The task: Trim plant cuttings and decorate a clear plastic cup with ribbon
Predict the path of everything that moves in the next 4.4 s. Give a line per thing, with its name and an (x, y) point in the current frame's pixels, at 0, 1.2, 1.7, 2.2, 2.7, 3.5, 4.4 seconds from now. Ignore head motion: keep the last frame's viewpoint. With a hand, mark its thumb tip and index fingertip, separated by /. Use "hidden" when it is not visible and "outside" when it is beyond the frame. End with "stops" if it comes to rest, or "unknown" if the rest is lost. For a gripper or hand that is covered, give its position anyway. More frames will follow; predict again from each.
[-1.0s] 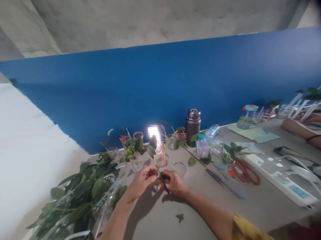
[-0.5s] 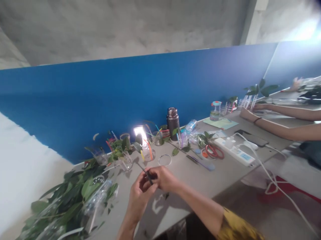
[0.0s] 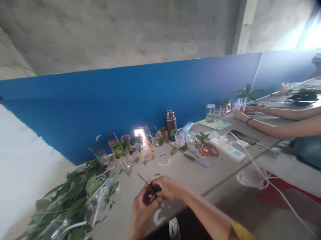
black-handled scissors: (149, 186) (171, 173) (169, 176) (169, 178) (167, 181) (168, 183) (169, 178)
right hand: (153, 199)/(151, 197) (170, 179)/(170, 179) (170, 183)/(170, 184) (171, 185)/(170, 185) (170, 187)/(169, 188) (170, 188)/(170, 188) (166, 187)/(168, 188)

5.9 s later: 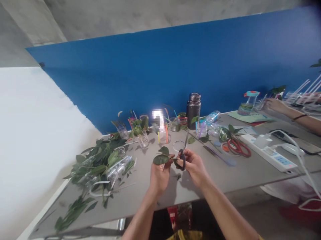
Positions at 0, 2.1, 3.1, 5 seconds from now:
black-handled scissors: (184, 153) (186, 159) (186, 157) (185, 162)
sprig with several dark green leaves: (164, 157) (163, 173) stops
small green leaf cutting: hidden hidden (110, 124) (167, 110)
left hand: (173, 158)/(176, 158) (104, 139)/(105, 138) (113, 125)/(112, 126) unknown
right hand: (175, 161)/(181, 157) (189, 163)/(188, 163) (189, 161)/(188, 158) (167, 113)/(169, 117)

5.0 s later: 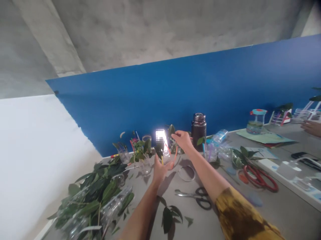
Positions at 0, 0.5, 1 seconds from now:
small green leaf cutting: (172, 131) (164, 132) (164, 132)

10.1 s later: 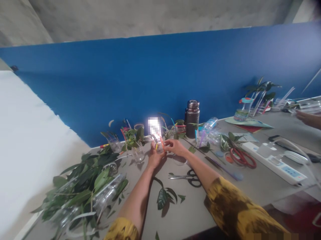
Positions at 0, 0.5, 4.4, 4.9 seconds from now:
right hand: (164, 148)/(163, 144) (164, 148)/(163, 143) (164, 157)/(161, 146) (169, 149)/(165, 142)

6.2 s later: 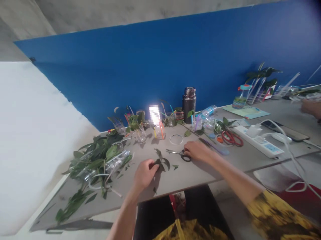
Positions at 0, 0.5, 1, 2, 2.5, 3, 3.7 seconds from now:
black-handled scissors: (181, 154) (181, 156) (197, 152) (196, 155) (196, 156) (196, 157) (171, 160)
sprig with several dark green leaves: (160, 161) (153, 157) (162, 155) stops
left hand: (157, 166)/(154, 172) (149, 162)/(149, 165) (149, 160)/(150, 157) (99, 139)/(101, 138) unknown
right hand: (185, 152)/(186, 153) (188, 158)/(187, 156) (196, 159)/(190, 157) (191, 161)/(191, 161) unknown

